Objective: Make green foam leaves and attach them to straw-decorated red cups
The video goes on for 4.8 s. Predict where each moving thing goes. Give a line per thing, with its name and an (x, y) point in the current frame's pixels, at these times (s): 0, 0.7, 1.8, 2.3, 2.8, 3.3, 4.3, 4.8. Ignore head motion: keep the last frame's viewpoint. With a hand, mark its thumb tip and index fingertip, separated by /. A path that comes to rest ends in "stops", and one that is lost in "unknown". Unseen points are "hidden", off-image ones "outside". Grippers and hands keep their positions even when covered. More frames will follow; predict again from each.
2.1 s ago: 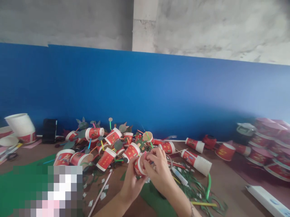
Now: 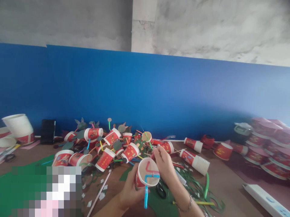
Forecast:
red paper cup with blue and pink straws: (147, 173) (148, 173) (148, 174) (147, 173) (145, 170) (149, 172) (153, 175) (151, 171)
left hand: (148, 190)/(144, 164) (149, 186)/(144, 164) (153, 190)/(150, 166) (152, 187)/(150, 166) (151, 182)/(148, 164) (142, 171)/(145, 163) (149, 160)/(152, 162) (156, 170)/(151, 152)
right hand: (153, 148)/(154, 157) (161, 173)/(152, 168) (148, 164)/(152, 171) (147, 168)/(145, 164) (150, 161)/(147, 160) (149, 165)/(149, 165) unknown

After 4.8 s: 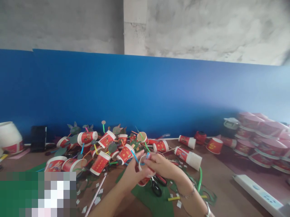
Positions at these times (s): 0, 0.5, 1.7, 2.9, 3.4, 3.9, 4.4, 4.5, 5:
red paper cup with blue and pink straws: (145, 170) (143, 167) (135, 157) (126, 167) (127, 168) (126, 168) (126, 171) (123, 167) (123, 167)
left hand: (149, 169)/(145, 151) (151, 170)/(139, 148) (133, 150)/(131, 148) (116, 145)/(116, 141) (123, 157)/(123, 154) (122, 159)/(125, 159) (130, 161)/(134, 156) (143, 178)/(147, 180) outside/(161, 215)
right hand: (146, 161)/(148, 169) (145, 154)/(145, 159) (141, 159)/(134, 158) (135, 180)/(135, 183) (153, 165)/(155, 167) (155, 167)/(153, 168) (151, 157)/(155, 163) (151, 159)/(154, 163) (145, 188)/(146, 160)

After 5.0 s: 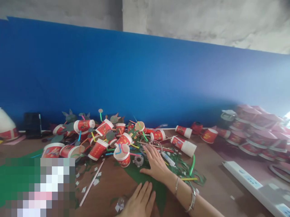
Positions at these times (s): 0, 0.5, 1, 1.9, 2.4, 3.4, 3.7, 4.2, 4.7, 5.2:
red paper cup with blue and pink straws: (122, 156) (122, 156) (126, 159) (108, 155) (105, 157) stops
small grey perforated wheel: (138, 160) (138, 160) (139, 161) (142, 159) (140, 165) (140, 167) (139, 178) stops
left hand: (151, 205)/(155, 193) (140, 201)/(142, 201) (122, 164)/(124, 167) (113, 153)/(116, 148) (129, 177)/(135, 179) (126, 170)/(132, 158) (127, 173)/(135, 160) (142, 183)/(143, 168) (136, 161)/(135, 170) (130, 163)/(128, 171)
right hand: (142, 171)/(143, 148) (140, 172)/(138, 151) (141, 166)/(138, 149) (144, 165)/(144, 148) (143, 171)/(140, 152) (143, 173)/(140, 153) (143, 177)/(138, 161) (150, 150)/(147, 155) (143, 162)/(137, 157) (154, 148)/(152, 149)

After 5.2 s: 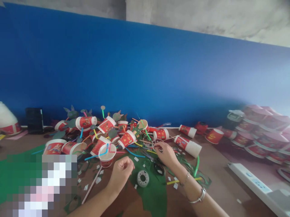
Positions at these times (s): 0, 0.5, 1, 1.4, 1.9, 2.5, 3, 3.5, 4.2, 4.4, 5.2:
red paper cup with yellow straw: (127, 139) (127, 139) (127, 139) (127, 139) (127, 139) (126, 139) (127, 130) stops
white marker with red end: hidden hidden hidden hidden hidden hidden (129, 143) (127, 145) (150, 148) stops
left hand: (133, 162)/(131, 171) (135, 163)/(137, 166) (136, 162)/(138, 165) (136, 161)/(138, 157) (133, 157)/(133, 161) (137, 162)/(135, 168) (135, 167)/(135, 170) (133, 168)/(135, 167) (134, 157)/(136, 157) (141, 161)/(141, 149) (143, 156)/(147, 156)
right hand: (157, 148)/(155, 149) (154, 147)/(151, 148) (138, 160)/(138, 163) (138, 160)/(136, 164) (139, 163)/(132, 157) (132, 135)/(132, 137) (132, 119)/(130, 119) (130, 145)/(129, 146) (148, 146)/(148, 148) (148, 147)/(148, 150) (148, 143)/(146, 149)

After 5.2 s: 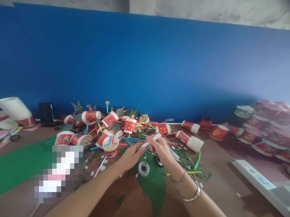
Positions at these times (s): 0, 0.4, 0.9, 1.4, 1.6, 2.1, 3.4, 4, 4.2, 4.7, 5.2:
white marker with red end: (151, 141) (140, 181) (149, 160) (148, 160) (153, 157) (149, 161) (143, 147) (128, 154) (128, 157) (128, 158) (130, 155)
red marker cap: (139, 150) (131, 152) (118, 162) stops
left hand: (144, 147)/(148, 148) (132, 152)/(136, 151) (136, 164)/(137, 166) (130, 157)/(136, 153) (132, 161)/(134, 164) (141, 194)/(146, 187) (144, 195)/(142, 194) stops
right hand: (148, 135)/(147, 141) (140, 189)/(136, 189) (148, 175)/(143, 163) (143, 179)/(142, 164) (147, 168)/(146, 158) (148, 178)/(142, 163) (143, 145)/(140, 153) (126, 152)/(129, 161) (128, 155)/(128, 164) (129, 158)/(127, 165) (129, 152)/(133, 161)

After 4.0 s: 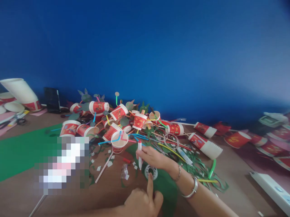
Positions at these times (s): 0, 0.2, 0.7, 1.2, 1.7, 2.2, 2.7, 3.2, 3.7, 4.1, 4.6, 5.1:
white marker with red end: (140, 154) (141, 159) (141, 160) (142, 156) (136, 154) (138, 153) (145, 152) (156, 154) (167, 162) (173, 176) (173, 194) (172, 177)
right hand: (137, 151)/(139, 161) (140, 156)/(138, 164) (141, 160)/(137, 165) (139, 152)/(143, 162) (133, 156)/(140, 164) (135, 152)/(141, 160) (143, 147)/(144, 157) (155, 150)/(154, 158) (165, 159)/(163, 166) (170, 172)/(168, 177) (167, 190)/(166, 192) (169, 186)/(163, 178)

